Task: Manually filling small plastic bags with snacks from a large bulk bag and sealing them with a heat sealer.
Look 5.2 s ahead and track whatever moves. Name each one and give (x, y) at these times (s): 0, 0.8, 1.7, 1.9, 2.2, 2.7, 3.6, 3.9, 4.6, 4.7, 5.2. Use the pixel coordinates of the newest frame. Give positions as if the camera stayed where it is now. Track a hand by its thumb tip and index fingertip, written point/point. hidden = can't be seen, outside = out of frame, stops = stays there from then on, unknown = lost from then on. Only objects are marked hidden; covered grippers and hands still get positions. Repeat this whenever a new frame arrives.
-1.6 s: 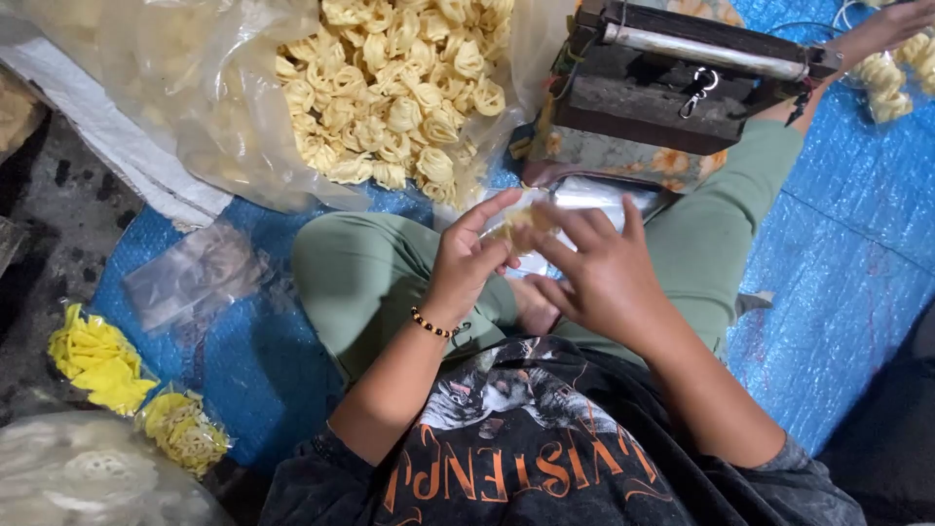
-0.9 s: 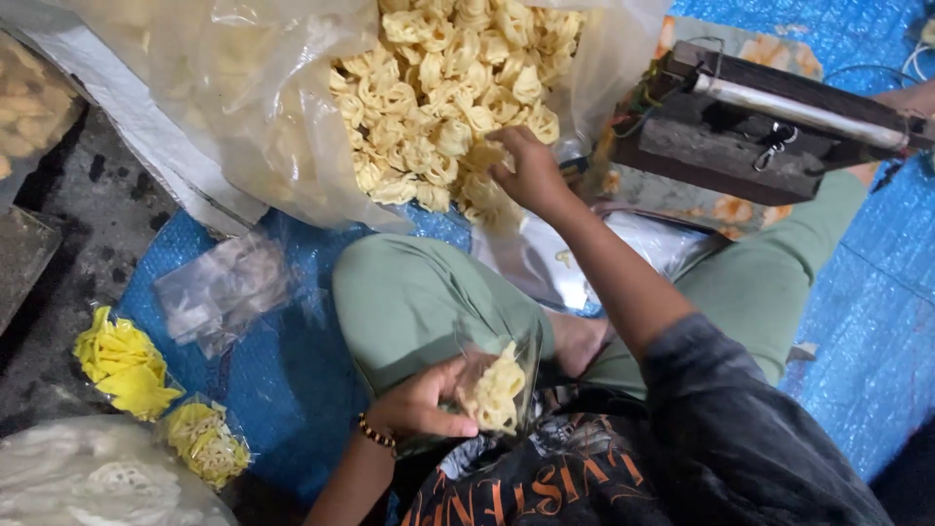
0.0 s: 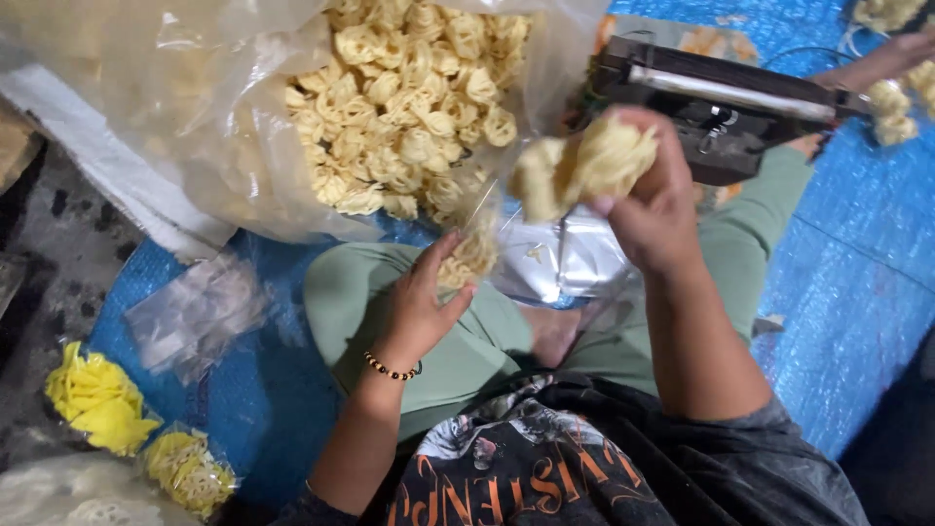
small clear plastic snack bag: (467, 256) (594, 271) (539, 328) (556, 354) (556, 381) (482, 372) (475, 318) (543, 320) (599, 330) (584, 334) (527, 343)
handful of curly yellow crackers: (587, 165) (731, 273) (577, 292) (570, 326) hidden hidden hidden hidden hidden hidden hidden
handful of curly yellow crackers: hidden hidden hidden hidden hidden hidden (492, 150) (623, 194) (757, 258) (750, 238) (620, 225)
left hand: (473, 289)/(460, 232) (583, 304)/(594, 239) (547, 358)/(545, 288) (552, 366)/(558, 303) (554, 376)/(553, 332) (468, 353)/(489, 316) (475, 317)/(475, 260) (555, 322)/(547, 260) (619, 340)/(610, 275) (604, 341)/(591, 278) (541, 340)/(523, 282)
right hand: (584, 201)/(618, 108) (715, 303)/(745, 231) (593, 308)/(576, 263) (583, 335)/(587, 304) (558, 343)/(572, 348) (476, 166)/(473, 165) (509, 141)/(493, 106) (621, 219)/(625, 174) (747, 273)/(773, 213) (720, 261)/(761, 213) (616, 240)/(614, 212)

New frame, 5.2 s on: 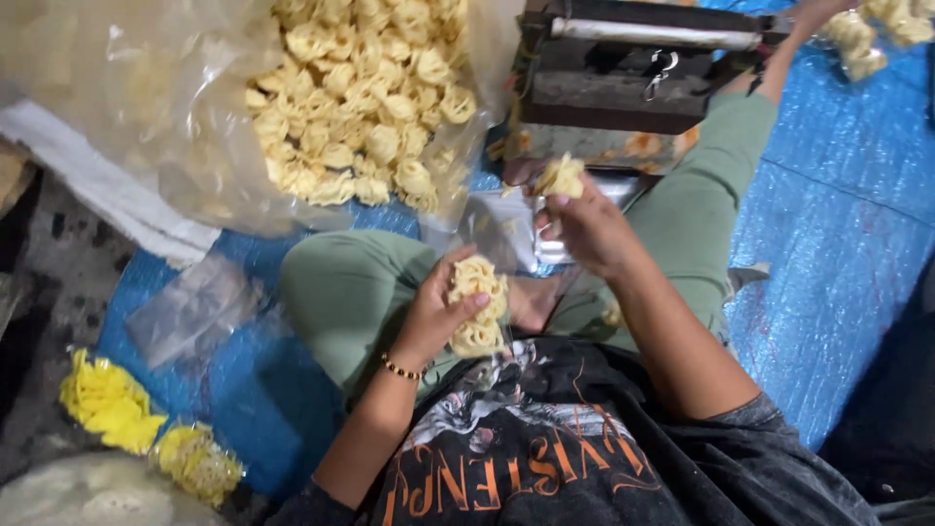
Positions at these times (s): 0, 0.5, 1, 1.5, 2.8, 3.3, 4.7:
small clear plastic snack bag: (478, 305) (473, 266) (483, 271) (389, 281) (372, 288) (375, 286) (433, 284)
handful of curly yellow crackers: (558, 180) (503, 247) (491, 264) hidden hidden hidden hidden
left hand: (488, 300)/(471, 247) (499, 287)/(467, 215) (504, 303)/(479, 236) (409, 303)/(380, 254) (371, 303)/(352, 261) (368, 300)/(354, 260) (429, 296)/(431, 246)
right hand: (554, 195)/(552, 167) (532, 250)/(500, 224) (499, 269)/(486, 247) (481, 164)/(474, 134) (460, 145)/(476, 116) (497, 227)/(493, 214) (451, 230)/(436, 190)

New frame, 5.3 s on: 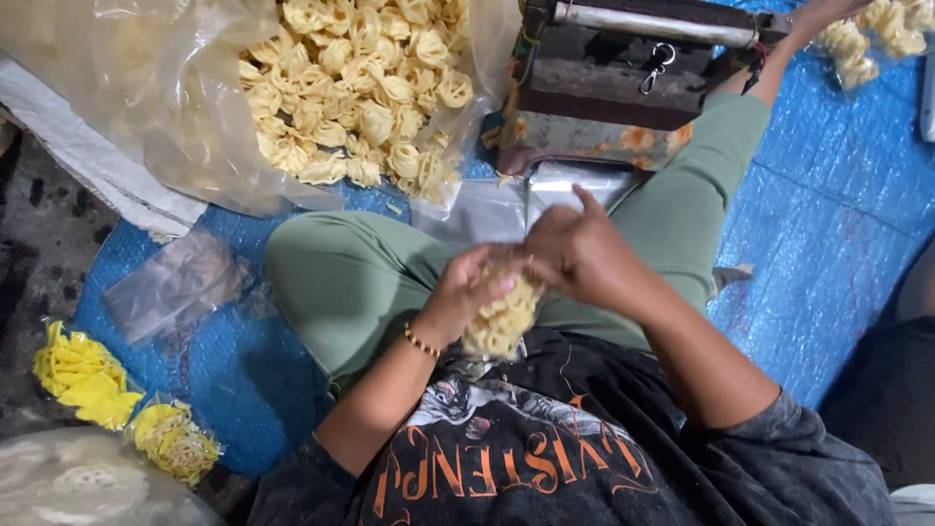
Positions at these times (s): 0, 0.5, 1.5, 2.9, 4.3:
small clear plastic snack bag: (501, 307) (527, 261) (589, 263) (624, 189) (618, 118)
left hand: (513, 285)/(516, 253) (544, 254)/(519, 170) (610, 247)/(606, 170) (590, 162)/(606, 158) (602, 58)/(606, 66)
right hand: (523, 271)/(522, 256) (561, 229)/(567, 198) (637, 226)/(636, 221) (668, 199)/(671, 196) (684, 77)/(688, 64)

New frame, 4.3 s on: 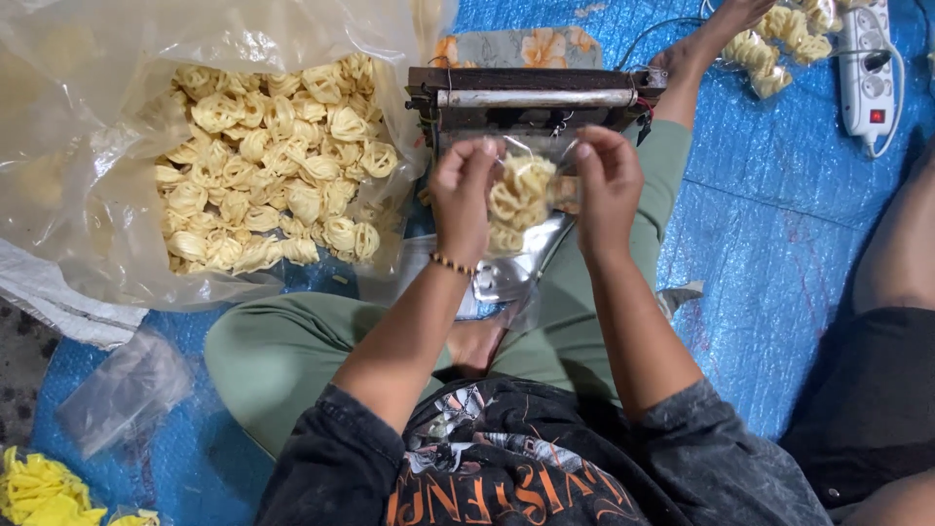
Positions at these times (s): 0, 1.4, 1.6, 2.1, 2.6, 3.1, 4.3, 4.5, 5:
small clear plastic snack bag: (523, 193) (653, 137) hidden hidden hidden hidden hidden hidden hidden
small clear plastic snack bag: hidden hidden hidden hidden hidden hidden (297, 381) (284, 369) (380, 333)
left hand: (494, 144)/(501, 149) (373, 312)/(399, 286) (428, 301)/(438, 286) (490, 264)/(473, 254) (473, 252)/(466, 234) (452, 283)/(456, 261) (274, 359)/(274, 357) (270, 359)/(254, 347) (361, 308)/(380, 317)
right hand: (578, 149)/(581, 135) (698, 225)/(688, 204) (685, 209)/(680, 179) (644, 284)/(642, 269) (649, 354)/(650, 339) (640, 343)/(646, 341) (327, 233)/(294, 203) (329, 226)/(308, 211) (417, 342)/(391, 279)

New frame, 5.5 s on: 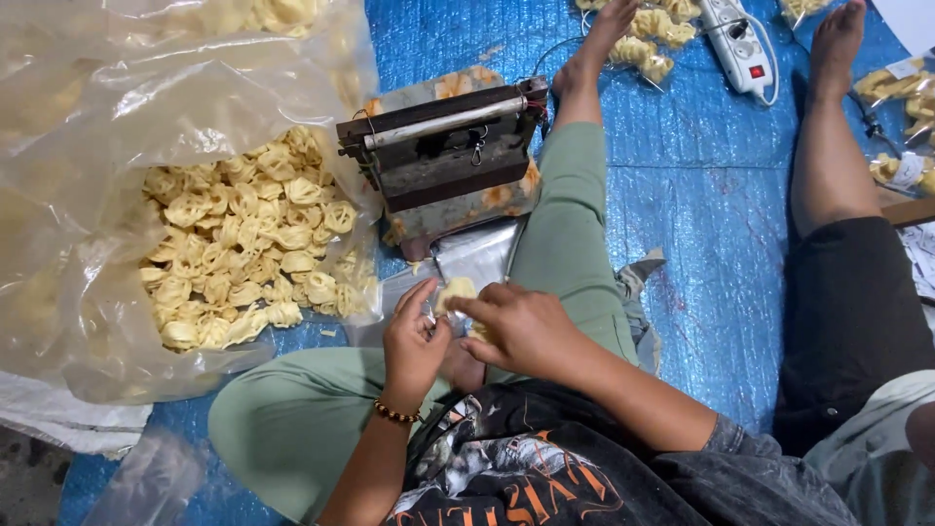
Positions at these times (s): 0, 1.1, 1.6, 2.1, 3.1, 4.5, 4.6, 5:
small clear plastic snack bag: (446, 314) (432, 328) (419, 366) (378, 437) (367, 365) (354, 425) (353, 420) (317, 398)
handful of curly yellow crackers: (459, 297) (435, 318) (404, 384) (379, 436) hidden hidden hidden hidden
handful of curly yellow crackers: hidden hidden hidden hidden (326, 331) (332, 400) (330, 393) (301, 368)
handful of curly yellow crackers: hidden hidden hidden hidden hidden (309, 286) (293, 272) (257, 284)
left hand: (439, 322)/(433, 277) (418, 328)/(420, 296) (412, 362)/(406, 314) (385, 454)/(381, 402) (380, 377)/(349, 331) (359, 436)/(342, 389) (354, 433)/(340, 388) (334, 410)/(296, 369)
right hand: (465, 343)/(455, 304) (448, 337)/(426, 332) (433, 389)/(432, 354) (301, 309)/(293, 304) (349, 330)/(326, 308) (319, 299)/(310, 278) (297, 282)/(284, 259) (270, 267)/(248, 262)

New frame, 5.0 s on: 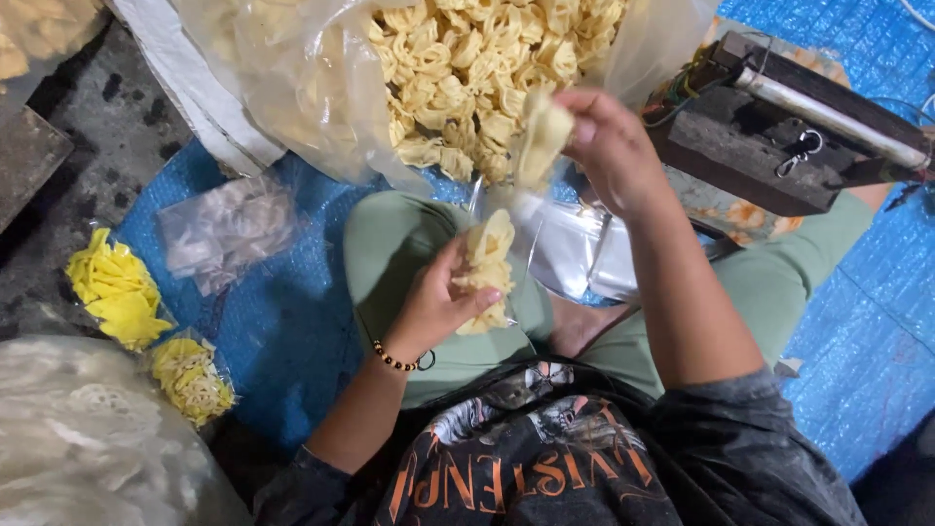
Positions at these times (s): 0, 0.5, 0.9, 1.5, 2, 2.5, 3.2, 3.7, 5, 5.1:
small clear plastic snack bag: (485, 275) (504, 316) (506, 337) (501, 342) (491, 333) (496, 329) (495, 332) (487, 325) (595, 370) (593, 375)
handful of curly yellow crackers: (542, 136) (538, 259) (515, 298) (503, 316) (492, 312) (498, 303) (495, 302) (483, 290) (608, 340) (605, 340)
handful of curly yellow crackers: hidden hidden hidden hidden hidden hidden (536, 100) (550, 55) (706, 278) (724, 282)
left hand: (495, 297)/(483, 234) (505, 309)/(499, 256) (515, 319)/(510, 276) (517, 335)/(523, 296) (503, 327)/(515, 285) (507, 332)/(515, 274) (505, 327)/(510, 272) (492, 317)/(500, 266) (618, 383)/(632, 306) (616, 381)/(628, 306)
right hand: (575, 131)/(552, 108) (550, 279)/(542, 241) (514, 334)/(517, 276) (530, 139)/(540, 107) (464, 221)/(458, 208) (456, 183)/(434, 160) (514, 121)/(525, 78) (524, 69)/(559, 27) (695, 321)/(720, 258) (715, 315)/(733, 264)

